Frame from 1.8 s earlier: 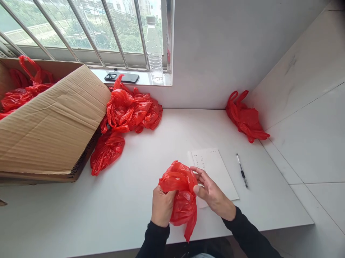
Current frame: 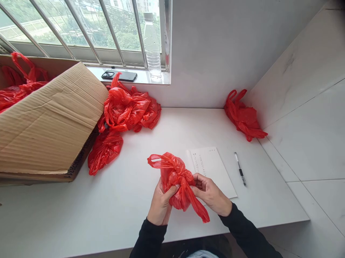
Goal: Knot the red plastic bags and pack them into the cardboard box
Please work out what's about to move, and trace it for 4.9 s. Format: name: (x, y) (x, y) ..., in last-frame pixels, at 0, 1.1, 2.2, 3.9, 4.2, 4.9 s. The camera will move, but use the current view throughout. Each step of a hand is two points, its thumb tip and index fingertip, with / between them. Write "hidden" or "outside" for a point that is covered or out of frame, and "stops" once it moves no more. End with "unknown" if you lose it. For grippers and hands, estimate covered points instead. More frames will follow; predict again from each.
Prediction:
red plastic bag: (177, 182) (180, 179) (178, 179) hidden (119, 146) (119, 146)
red plastic bag: (249, 120) (249, 120) (249, 120) (252, 111) (250, 105) (191, 182)
left hand: (179, 182)/(176, 172) (183, 191)/(175, 168) (183, 190)/(175, 172) unknown
right hand: (189, 187)/(187, 183) (192, 185)/(188, 179) (187, 187)/(184, 184) (233, 128)/(232, 123) (246, 117)/(245, 111) (208, 169)/(203, 161)

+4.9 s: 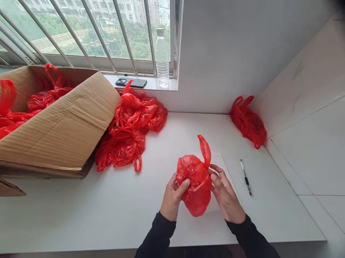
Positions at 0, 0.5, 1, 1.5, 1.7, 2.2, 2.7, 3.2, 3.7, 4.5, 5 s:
red plastic bag: (194, 183) (195, 194) (192, 198) (193, 197) (196, 196) (190, 189) (188, 183) (189, 182) (190, 182) (186, 180) (186, 179)
left hand: (191, 179)/(190, 172) (190, 186)/(189, 180) (188, 186)/(189, 184) (187, 185)/(192, 188) (193, 191)/(197, 189) (186, 185)/(189, 183) (190, 189)/(188, 178) (192, 191)/(189, 179) (195, 192)/(190, 177) (188, 187)/(184, 175) (192, 192)/(183, 172)
right hand: (212, 174)/(208, 165) (204, 179)/(198, 173) (201, 179)/(195, 177) (201, 179)/(196, 176) (203, 177)/(199, 172) (197, 188)/(195, 173) (196, 192)/(196, 168) (197, 190)/(196, 167) (197, 185)/(198, 167) (197, 188)/(198, 166) (199, 185)/(199, 167)

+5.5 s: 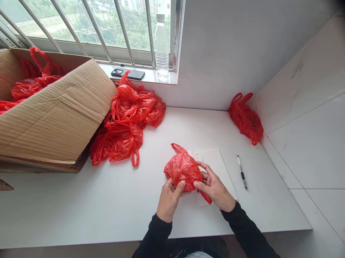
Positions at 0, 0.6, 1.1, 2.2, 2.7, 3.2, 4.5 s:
red plastic bag: (183, 171) (190, 172) (165, 160) (149, 135) stops
red plastic bag: (252, 125) (252, 125) (252, 125) (249, 117) (246, 125) (192, 169) (199, 165)
left hand: (186, 180)/(186, 175) (174, 184)/(170, 175) (158, 159)/(155, 151) unknown
right hand: (195, 181)/(195, 163) (200, 177)/(196, 168) (187, 193)/(178, 179) (248, 123)/(251, 121) (276, 119)/(266, 117) (204, 160)/(199, 155) (204, 155)/(199, 153)

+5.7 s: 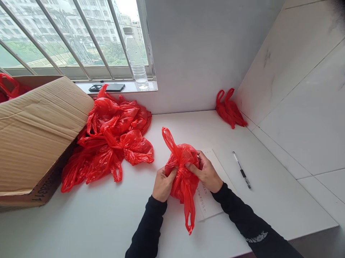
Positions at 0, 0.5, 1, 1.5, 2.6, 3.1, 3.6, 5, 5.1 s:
red plastic bag: (184, 172) (182, 170) (184, 171) (180, 168) (171, 165) (176, 160) (175, 158) (175, 155) (175, 154)
left hand: (179, 166)/(182, 165) (178, 166)/(181, 165) (180, 167)/(184, 168) (173, 167)/(175, 160) (169, 164)/(167, 161) (178, 170)/(177, 156) (176, 168)/(175, 157) (176, 167)/(173, 155) (178, 168)/(173, 154)
right hand: (187, 165)/(188, 156) (189, 162)/(189, 155) (191, 160)/(188, 152) (192, 159)/(186, 150) (182, 176)/(179, 158) (190, 162)/(187, 152) (189, 161)/(187, 152) (185, 171)/(188, 150) (185, 171)/(189, 150)

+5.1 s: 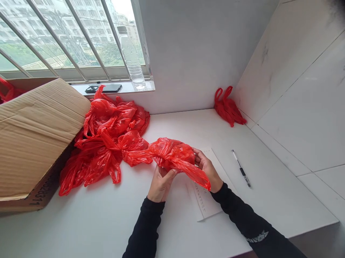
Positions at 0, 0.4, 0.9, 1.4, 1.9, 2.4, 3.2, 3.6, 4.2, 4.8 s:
red plastic bag: (174, 155) (172, 155) (170, 158) (176, 168) (176, 171) (171, 184) (153, 133) (150, 118) (151, 123) (151, 123)
red plastic bag: (226, 110) (226, 110) (226, 110) (226, 110) (226, 110) (226, 110) (226, 110) (226, 110) (220, 106) (197, 128)
left hand: (177, 169)/(171, 155) (176, 171)/(170, 157) (168, 165)/(167, 153) (176, 169)/(174, 159) (175, 168)/(175, 159) (163, 165)/(171, 167) (155, 123)/(149, 119) (162, 124)/(157, 117) (174, 151)/(174, 144) (171, 156)/(176, 151)
right hand: (184, 171)/(187, 149) (183, 172)/(184, 150) (185, 169)/(184, 155) (189, 161)/(188, 157) (185, 167)/(182, 162) (180, 174)/(176, 169) (188, 160)/(185, 157) (189, 154)/(185, 157) (211, 116)/(213, 113) (200, 124)/(199, 127)

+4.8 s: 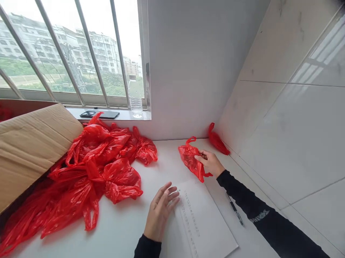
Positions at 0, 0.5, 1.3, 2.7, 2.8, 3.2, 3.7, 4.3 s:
red plastic bag: (192, 159) (167, 203) (173, 203) (174, 191) (171, 191) (174, 203) (180, 207) (184, 203)
left hand: (168, 190)/(172, 183) (162, 191)/(169, 184) (168, 190)/(171, 189) (172, 195)/(166, 180) (170, 195)/(164, 181) (172, 195)/(170, 185) (178, 199)/(175, 190) (179, 199)/(179, 186)
right hand: (195, 156)/(194, 158) (177, 187)/(174, 183) (183, 188)/(180, 181) (185, 186)/(179, 186) (180, 191)/(177, 186) (184, 187)/(181, 182) (184, 189)/(182, 179) (189, 184)/(189, 178)

